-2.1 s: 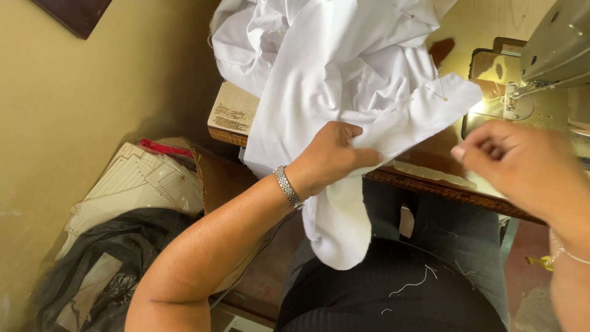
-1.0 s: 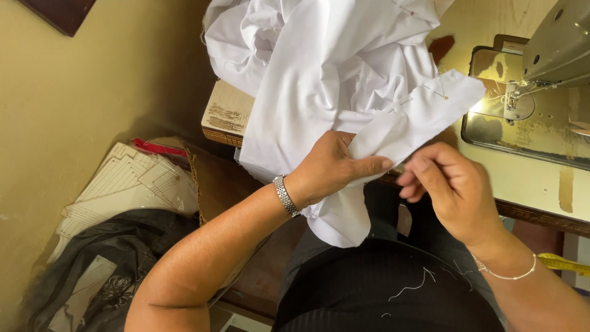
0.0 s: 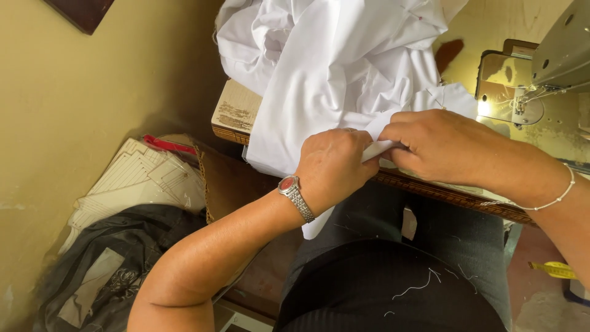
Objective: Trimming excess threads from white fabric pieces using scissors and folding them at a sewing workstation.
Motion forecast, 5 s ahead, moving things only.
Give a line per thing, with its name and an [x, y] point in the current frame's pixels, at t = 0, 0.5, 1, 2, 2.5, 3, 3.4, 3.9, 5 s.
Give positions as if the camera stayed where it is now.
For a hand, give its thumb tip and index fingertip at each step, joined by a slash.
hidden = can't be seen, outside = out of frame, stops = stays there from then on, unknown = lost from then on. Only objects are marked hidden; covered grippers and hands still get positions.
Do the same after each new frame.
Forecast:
white fabric garment: [343, 92] [343, 93] [345, 94] [347, 122] [353, 98] [367, 119] [368, 99] [381, 112] [372, 111]
left hand: [369, 158]/[356, 161] [373, 159]/[360, 166] [376, 157]/[355, 161] [343, 224]/[337, 211] [338, 169]/[325, 179] outside/[354, 274] [392, 169]/[389, 140] [429, 166]/[433, 161] [438, 197]/[439, 165]
right hand: [399, 154]/[388, 154] [403, 152]/[403, 147] [396, 158]/[406, 153] [412, 189]/[393, 192] [428, 229]/[400, 184] [515, 138]/[485, 159] [503, 133]/[494, 164] [472, 188]/[475, 159] [492, 183]/[540, 162]

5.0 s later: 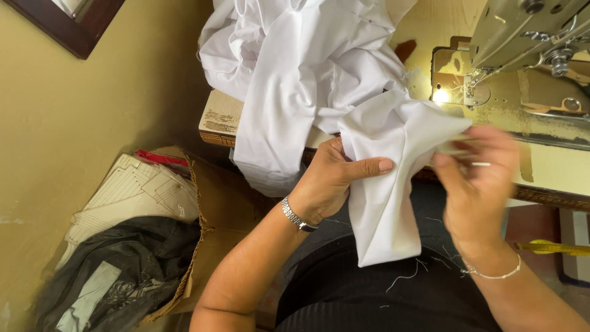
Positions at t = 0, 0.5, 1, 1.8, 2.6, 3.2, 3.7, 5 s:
white fabric garment: [327, 101] [312, 111] [304, 99] [306, 80] [308, 81] [305, 81] [305, 81] [316, 84]
left hand: [389, 167]/[391, 143] [370, 161]/[373, 151] [345, 213]/[301, 176] [276, 179]/[273, 177] [267, 147]/[266, 144] [303, 159]/[300, 146] [298, 161]/[277, 165] [335, 156]/[328, 169]
right hand: [438, 154]/[474, 132] [379, 165]/[375, 167] [379, 126]/[383, 115] [419, 133]/[425, 120] [344, 167]/[346, 145] [357, 169]/[355, 146] [359, 163]/[372, 155] [357, 187]/[366, 156]

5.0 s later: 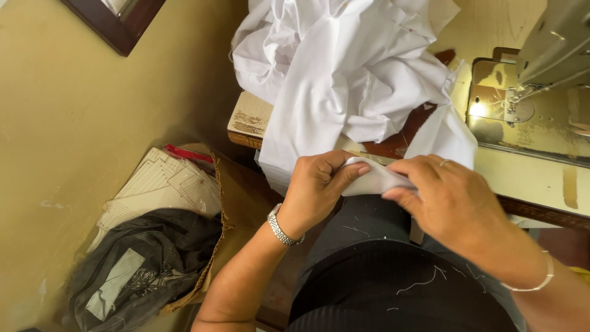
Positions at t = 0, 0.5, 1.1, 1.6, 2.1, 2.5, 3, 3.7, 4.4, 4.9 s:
white fabric garment: [350, 92] [358, 95] [369, 95] [472, 81] [386, 79] [357, 84] [357, 95] [357, 91] [348, 84] [347, 82]
left hand: [365, 167]/[356, 179] [380, 173]/[371, 183] [397, 184]/[387, 187] [437, 234]/[443, 203] [424, 137]/[419, 105] [421, 135]/[409, 91] [438, 147]/[428, 132] [414, 81]/[405, 81] [450, 183]/[456, 167] [442, 224]/[469, 167]
right hand: [385, 199]/[396, 169] [414, 192]/[418, 194] [430, 195]/[439, 202] [478, 239]/[433, 229] [527, 218]/[484, 203] [457, 216]/[470, 218] [466, 252]/[470, 251] [451, 213]/[451, 222] [452, 202]/[447, 204] [450, 203]/[440, 213]

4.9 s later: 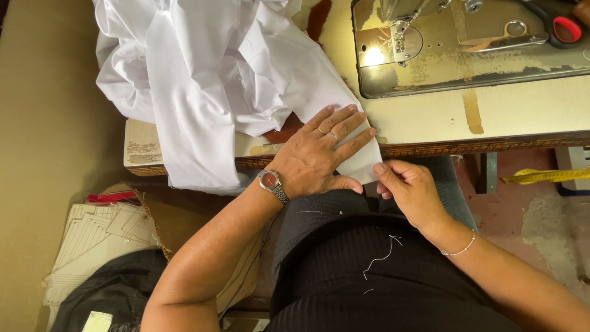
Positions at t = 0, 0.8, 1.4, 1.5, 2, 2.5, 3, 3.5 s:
white fabric garment: [226, 78] [224, 80] [217, 74] [215, 76] stops
left hand: [364, 196]/[373, 129] [365, 115]/[368, 118] [357, 136]/[363, 136] [353, 138]/[361, 135] [364, 163]/[364, 143] [366, 162]/[360, 165] [355, 159]/[353, 155] [342, 144]/[332, 143]
right hand: [378, 164]/[373, 176] [395, 180]/[398, 193] [378, 157]/[396, 144] [381, 153]/[394, 148] [390, 168]/[395, 141] [385, 169]/[389, 159] [422, 156]/[419, 144] [440, 133]/[437, 132]

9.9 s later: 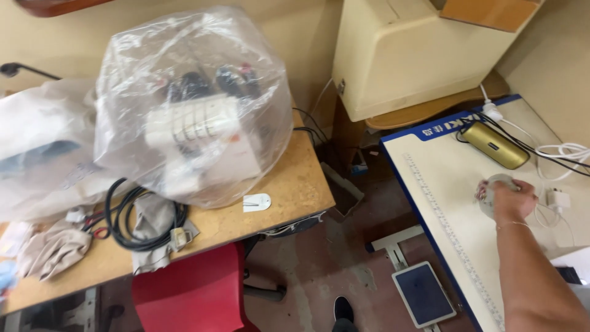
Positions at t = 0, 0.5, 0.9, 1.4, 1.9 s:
pale green pincushion with pins: [496, 194] [216, 299] outside outside outside
right hand: [495, 185]/[512, 182] [247, 289]/[214, 265] outside outside outside

